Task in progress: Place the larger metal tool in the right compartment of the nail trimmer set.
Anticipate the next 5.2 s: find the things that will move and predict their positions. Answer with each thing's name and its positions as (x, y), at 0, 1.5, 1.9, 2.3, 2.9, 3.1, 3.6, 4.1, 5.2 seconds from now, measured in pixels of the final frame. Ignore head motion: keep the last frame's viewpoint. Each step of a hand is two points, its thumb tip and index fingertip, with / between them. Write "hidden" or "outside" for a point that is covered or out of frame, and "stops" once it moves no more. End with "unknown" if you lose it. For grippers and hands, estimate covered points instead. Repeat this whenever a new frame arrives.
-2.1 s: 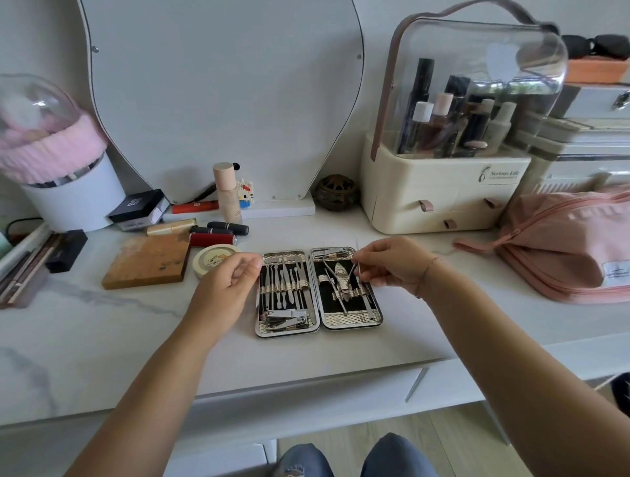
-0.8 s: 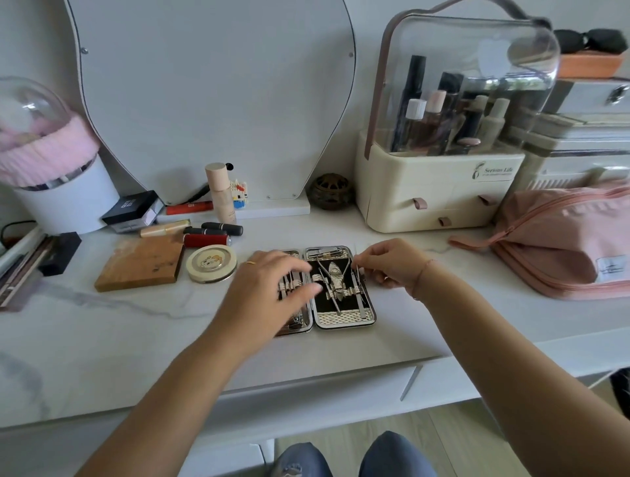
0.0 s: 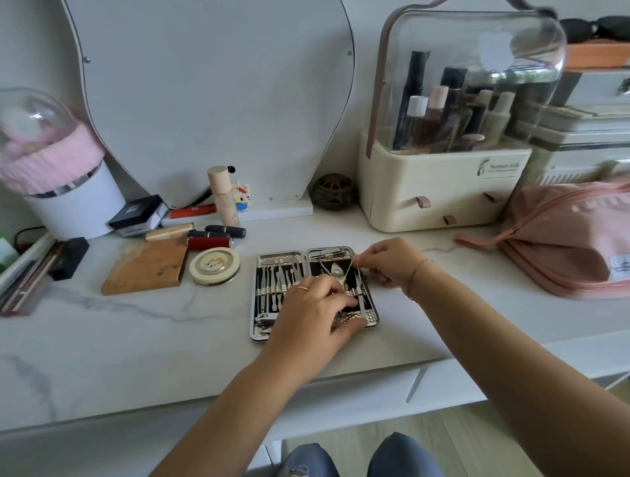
thin metal pick: (358, 272) (359, 270) (359, 270) (363, 287) stops
left hand: (367, 317)/(353, 303) (301, 333)/(264, 265) (302, 335)/(265, 266) (303, 334)/(265, 263) (302, 334)/(264, 264) (304, 333)/(265, 267) (307, 335)/(265, 269) (302, 333)/(263, 269) (298, 334)/(265, 272)
right hand: (349, 260)/(361, 265) (353, 257)/(354, 261) (351, 257)/(354, 262) (349, 265)/(354, 268) (353, 276)/(360, 263) (357, 267)/(356, 260) (358, 306)/(371, 315) (368, 310)/(373, 313) (369, 313)/(376, 326)

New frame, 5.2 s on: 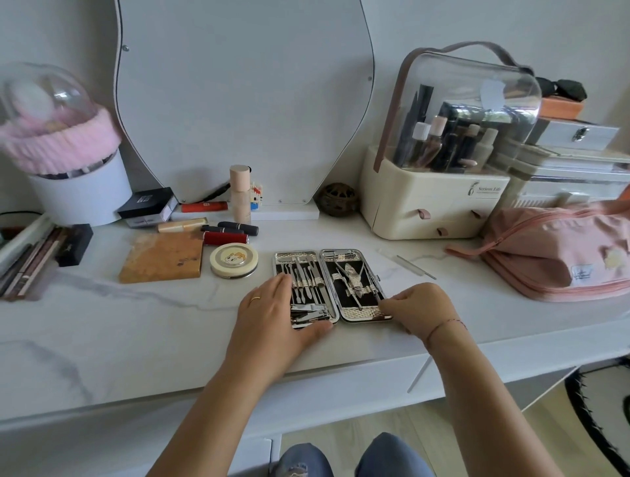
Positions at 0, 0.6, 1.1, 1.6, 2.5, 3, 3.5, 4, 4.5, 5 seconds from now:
flat metal nail file: (378, 296) (403, 312) (381, 267) (364, 269) (356, 270) (362, 267) (362, 276) stops
left hand: (333, 321)/(288, 267) (334, 320)/(288, 265) (333, 320)/(289, 265) (333, 321)/(291, 265) (335, 322)/(293, 265) (335, 321)/(291, 266) (334, 320)/(291, 266) (375, 289)/(347, 247) (370, 291)/(352, 257) (368, 281)/(350, 257)
right hand: (386, 307)/(393, 319) (417, 317)/(414, 316) (398, 256)/(391, 256) (368, 252)/(370, 249) (353, 253)/(350, 246) (359, 246)/(358, 238) (356, 255)/(353, 250) (363, 260)/(360, 253) (365, 259)/(358, 258) (367, 255)/(356, 256)

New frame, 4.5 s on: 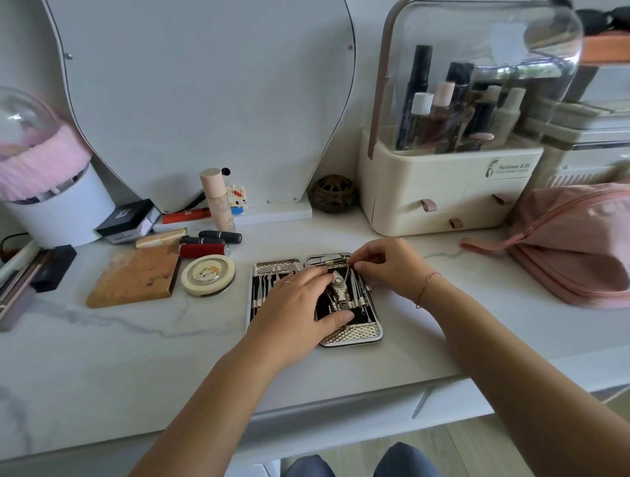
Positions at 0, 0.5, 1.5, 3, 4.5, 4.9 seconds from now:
slim metal tweezers: (422, 275) (422, 275) (422, 275) (421, 270) (426, 253) (410, 258)
left hand: (354, 307)/(337, 265) (349, 296)/(334, 265) (355, 300)/(338, 266) (230, 293)/(239, 272) (262, 296)/(267, 260) (235, 283)/(241, 258)
right hand: (357, 264)/(349, 263) (359, 259)/(347, 261) (415, 228)/(408, 223) (424, 271)/(427, 275) (432, 251)/(430, 257) (423, 250)/(419, 240)

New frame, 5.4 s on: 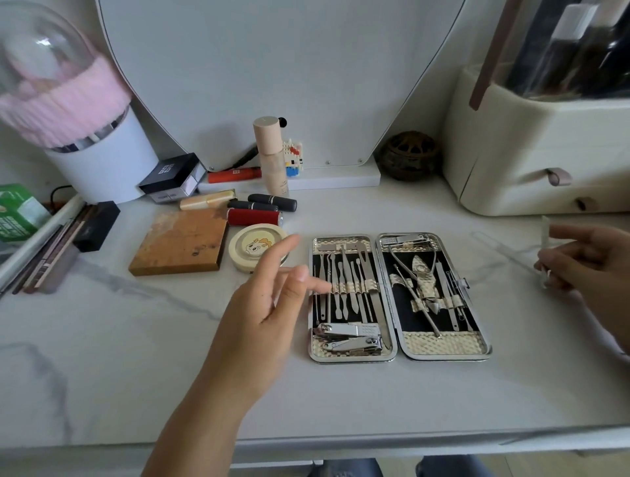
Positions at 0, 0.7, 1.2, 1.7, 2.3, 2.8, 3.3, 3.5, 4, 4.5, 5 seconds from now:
slim metal tweezers: (544, 251) (447, 257) (447, 253) (445, 263) (445, 272) (448, 279) (451, 282) (454, 285) (454, 290) stops
left hand: (302, 270)/(308, 236) (322, 280)/(330, 254) (323, 282)/(330, 254) (325, 284)/(332, 255) (328, 286)/(331, 257) (327, 286)/(332, 255) (327, 286)/(331, 254) (327, 286)/(330, 253) (325, 285)/(329, 253) (326, 284)/(329, 252) (333, 280)/(332, 256)
right hand: (592, 235)/(556, 220) (441, 247)/(439, 260) (440, 236)/(445, 244) (435, 246)/(451, 257) (432, 257)/(446, 264) (435, 270)/(452, 253) (438, 267)/(440, 247) (443, 258)/(436, 250) (447, 255)/(432, 250) (460, 248)/(444, 246) (514, 262)/(530, 259)

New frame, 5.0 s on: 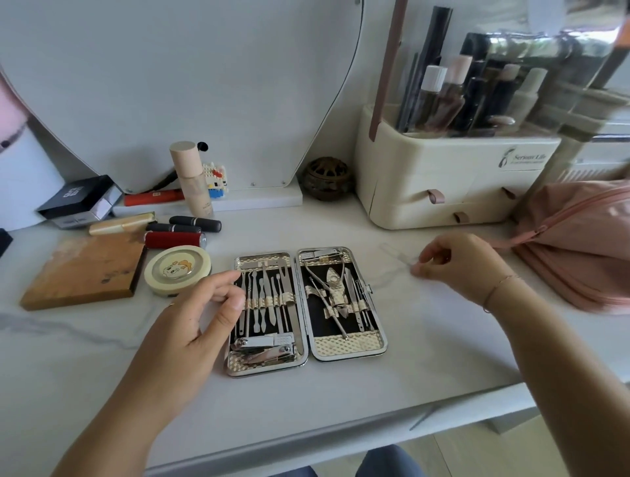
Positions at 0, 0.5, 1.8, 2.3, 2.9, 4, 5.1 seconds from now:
clear plastic strip: (399, 255) (400, 242) (312, 252) (315, 240) (318, 221) (323, 238) (321, 246)
left hand: (244, 295)/(248, 273) (245, 294)/(247, 273) (236, 297)/(237, 263) (240, 302)/(239, 264) (244, 298)/(241, 265) (301, 257)/(308, 258) (290, 249)/(311, 256)
right hand: (410, 268)/(421, 264) (403, 243)/(407, 246) (305, 249)/(298, 229) (313, 230)/(294, 201) (318, 219)/(314, 200) (319, 231)/(321, 219) (321, 237)/(325, 228)

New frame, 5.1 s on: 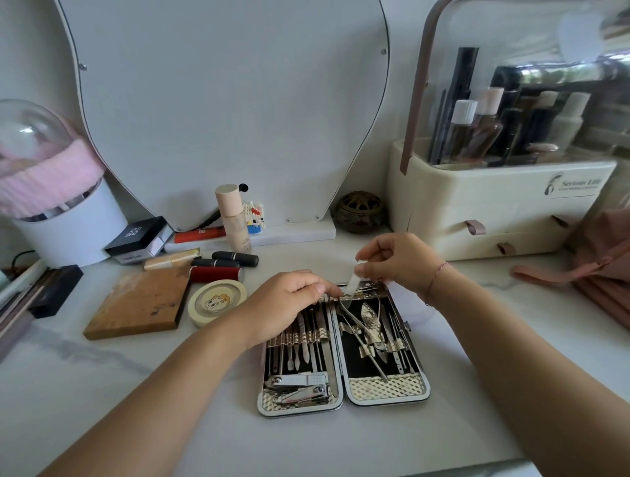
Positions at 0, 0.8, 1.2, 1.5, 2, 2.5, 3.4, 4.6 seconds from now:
open manicure set case: (340, 346) (339, 347) (339, 347) (315, 364) (317, 366) (318, 367) (315, 365) (328, 350)
clear plastic strip: (354, 280) (336, 289) (341, 303) (336, 323) (338, 330) (335, 364) stops
left hand: (323, 283)/(345, 290) (330, 285)/(341, 300) (327, 281)/(333, 290) (329, 284)/(334, 292) (327, 283)/(335, 291) (327, 281)/(333, 291) (290, 270)/(296, 274) (304, 298)/(261, 299)
right hand: (354, 271)/(358, 262) (337, 270)/(322, 266) (349, 275)/(330, 275) (343, 290)/(329, 294) (342, 294)/(335, 293) (360, 281)/(335, 287) (400, 334)/(400, 298) (406, 341)/(398, 313)

